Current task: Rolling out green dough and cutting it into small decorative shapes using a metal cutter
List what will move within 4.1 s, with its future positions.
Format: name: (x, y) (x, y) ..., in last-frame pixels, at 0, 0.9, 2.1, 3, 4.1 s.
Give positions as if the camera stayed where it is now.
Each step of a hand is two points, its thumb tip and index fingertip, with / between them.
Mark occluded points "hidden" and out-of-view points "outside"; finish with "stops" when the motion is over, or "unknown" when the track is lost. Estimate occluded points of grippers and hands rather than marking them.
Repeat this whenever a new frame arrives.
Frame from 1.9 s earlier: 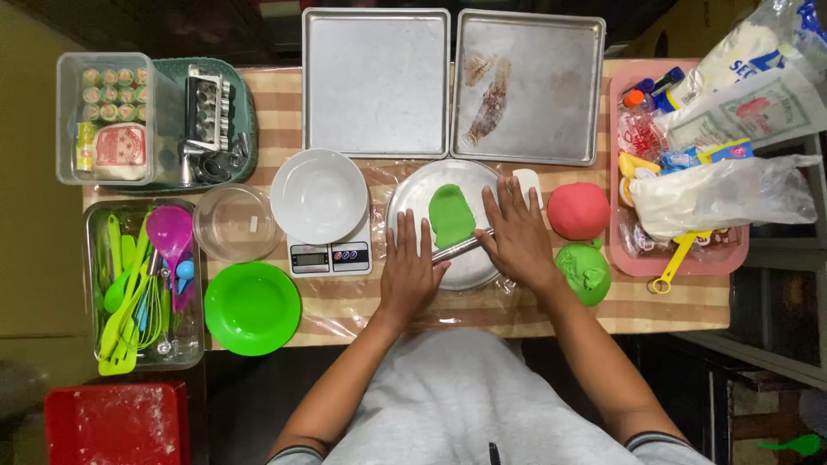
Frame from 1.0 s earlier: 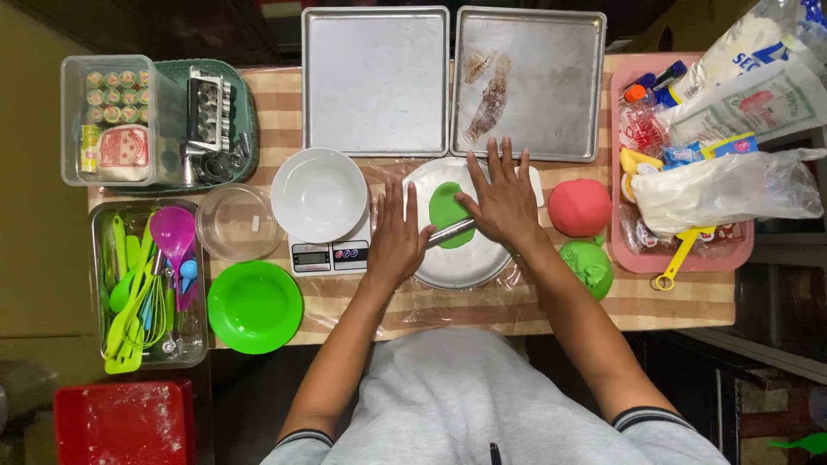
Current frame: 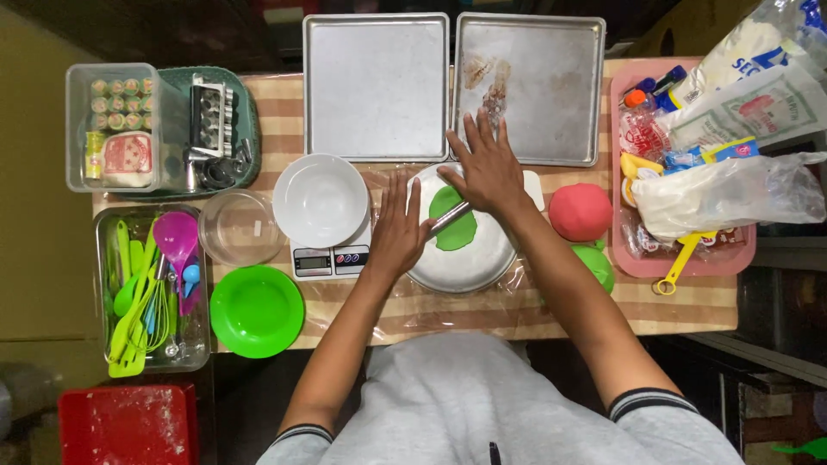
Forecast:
metal rolling pin: (450, 217) (438, 204) (461, 229) (464, 237) (476, 251)
left hand: (438, 219)/(417, 181) (439, 220)/(409, 176) (475, 266)/(437, 216) (472, 257)/(432, 207) (489, 278)/(448, 227)
right hand: (436, 172)/(447, 134) (416, 151)/(428, 110) (461, 197)/(471, 158) (461, 194)/(472, 156) (476, 210)/(488, 172)

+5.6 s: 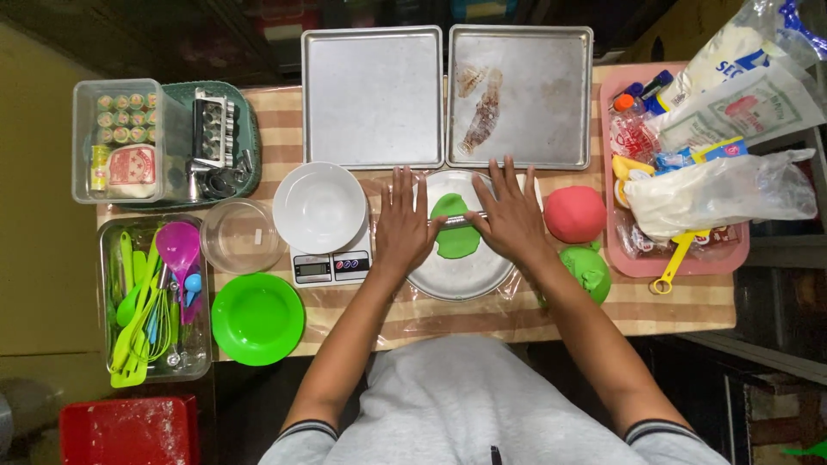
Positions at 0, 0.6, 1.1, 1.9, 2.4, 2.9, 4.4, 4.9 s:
metal rolling pin: (456, 220) (448, 194) (456, 220) (453, 216) stops
left hand: (448, 217)/(422, 179) (430, 152)/(402, 123) (456, 222)/(417, 179) (452, 215)/(418, 174) (452, 205)/(417, 169) stops
right hand: (463, 215)/(473, 178) (453, 144)/(467, 116) (465, 212)/(482, 171) (462, 202)/(480, 166) stops

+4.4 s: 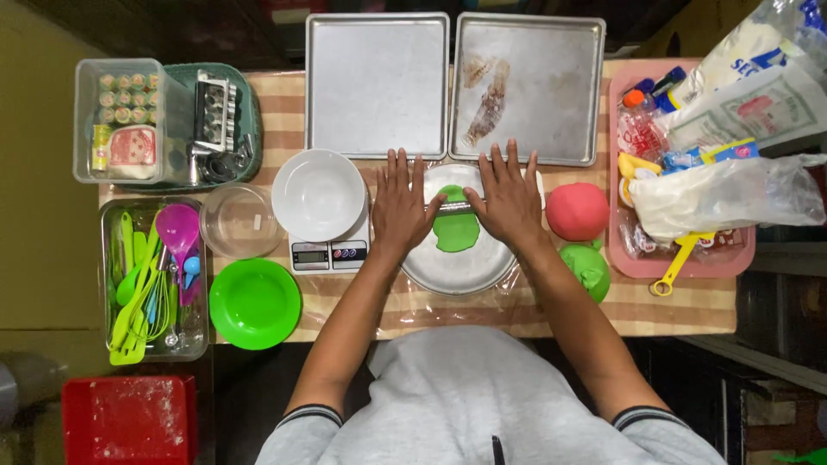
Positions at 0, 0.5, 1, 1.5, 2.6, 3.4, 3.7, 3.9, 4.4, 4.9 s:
metal rolling pin: (454, 207) (454, 207) (453, 209) (453, 207) (451, 198) (455, 221) (456, 226) (456, 234) (454, 219) (456, 235)
left hand: (448, 195)/(419, 158) (446, 196)/(419, 159) (443, 195)/(418, 161) (444, 192)/(418, 160) (443, 176)/(410, 139) (448, 206)/(417, 165) (450, 221)/(418, 174) (454, 242)/(420, 192) (448, 202)/(413, 158) (454, 242)/(421, 194)
right hand: (463, 190)/(480, 158) (463, 190)/(480, 160) (463, 191)/(478, 162) (462, 191)/(478, 161) (459, 171)/(484, 136) (467, 199)/(489, 157) (463, 212)/(486, 171) (465, 229)/(489, 187) (460, 195)/(482, 156) (464, 238)/(482, 193)

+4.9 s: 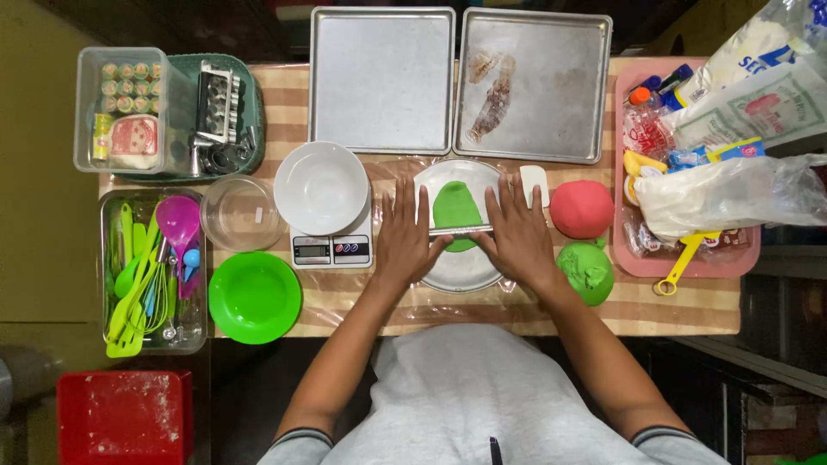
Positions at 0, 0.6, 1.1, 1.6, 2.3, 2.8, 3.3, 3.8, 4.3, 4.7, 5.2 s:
metal rolling pin: (460, 231) (460, 229) (460, 217) (462, 239) (461, 234) (459, 223) (457, 220) (460, 206) (454, 183) (458, 197) (458, 203)
left hand: (458, 238)/(425, 189) (458, 235)/(427, 185) (456, 209)/(423, 163) (460, 260)/(429, 210) (462, 249)/(429, 198) (459, 221)/(425, 175) (452, 208)/(419, 165) (454, 203)/(428, 163) (440, 143)/(409, 111) (451, 187)/(414, 146) (452, 199)/(416, 156)
right hand: (468, 234)/(487, 189) (465, 227)/(484, 185) (465, 193)/(479, 159) (469, 245)/(490, 202) (467, 234)/(492, 192) (464, 211)/(489, 170) (462, 200)/(485, 160) (465, 204)/(483, 161) (459, 137)/(477, 109) (462, 180)/(477, 144) (464, 191)/(484, 152)

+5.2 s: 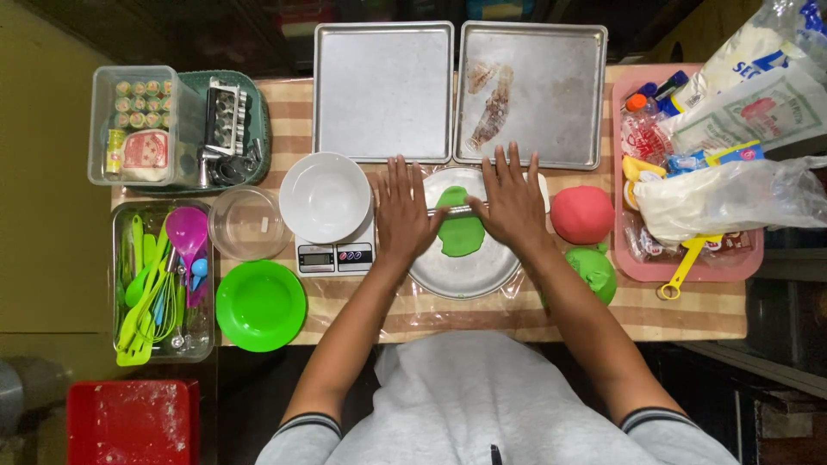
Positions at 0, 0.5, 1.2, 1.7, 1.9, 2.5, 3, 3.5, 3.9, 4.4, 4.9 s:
metal rolling pin: (459, 211) (461, 220) (458, 215) (458, 222) (461, 218) (460, 240) (462, 238) (462, 253) (462, 230) (458, 245) (459, 228)
left hand: (453, 207)/(416, 165) (449, 203)/(421, 165) (461, 221)/(422, 168) (458, 226)/(421, 181) (453, 189)/(424, 150) (463, 242)/(428, 195) (461, 238)/(425, 193) (471, 277)/(436, 224) (458, 221)/(421, 176) (469, 260)/(431, 211) (455, 227)/(420, 185)
right hand: (464, 199)/(484, 160) (472, 196)/(488, 161) (469, 200)/(487, 166) (473, 213)/(492, 173) (467, 183)/(486, 150) (467, 231)/(487, 192) (469, 227)/(488, 187) (474, 255)/(495, 213) (464, 197)/(485, 157) (470, 229)/(485, 187) (465, 204)/(479, 165)

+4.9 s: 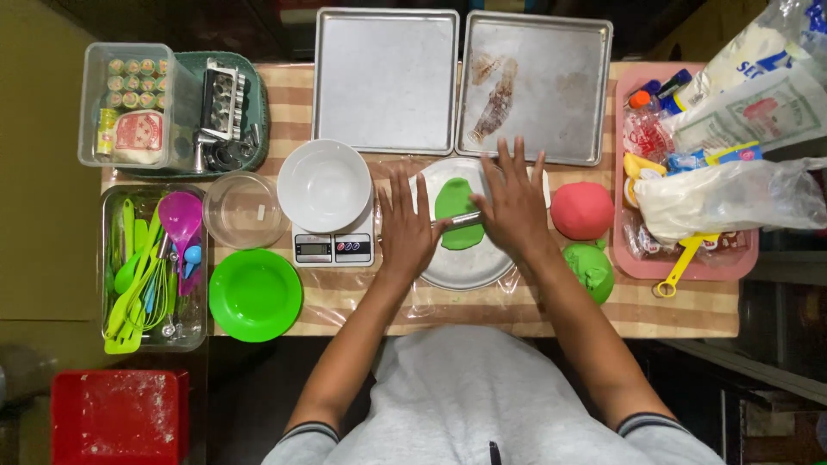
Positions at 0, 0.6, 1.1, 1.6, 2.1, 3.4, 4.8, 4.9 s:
metal rolling pin: (460, 220) (455, 198) (452, 181) (450, 177) (455, 196) (462, 225) (464, 250) (463, 249)
left hand: (456, 219)/(422, 176) (448, 175)/(420, 136) (447, 170)/(416, 132) (447, 166)/(407, 129) (457, 199)/(423, 158) (451, 209)/(417, 165) (474, 271)/(438, 219) (473, 267)/(435, 215)
right hand: (466, 196)/(481, 157) (451, 160)/(466, 125) (447, 155)/(462, 120) (442, 141)/(456, 110) (466, 180)/(482, 144) (476, 181)/(493, 146) (481, 241)/(501, 201) (482, 236)/(499, 197)

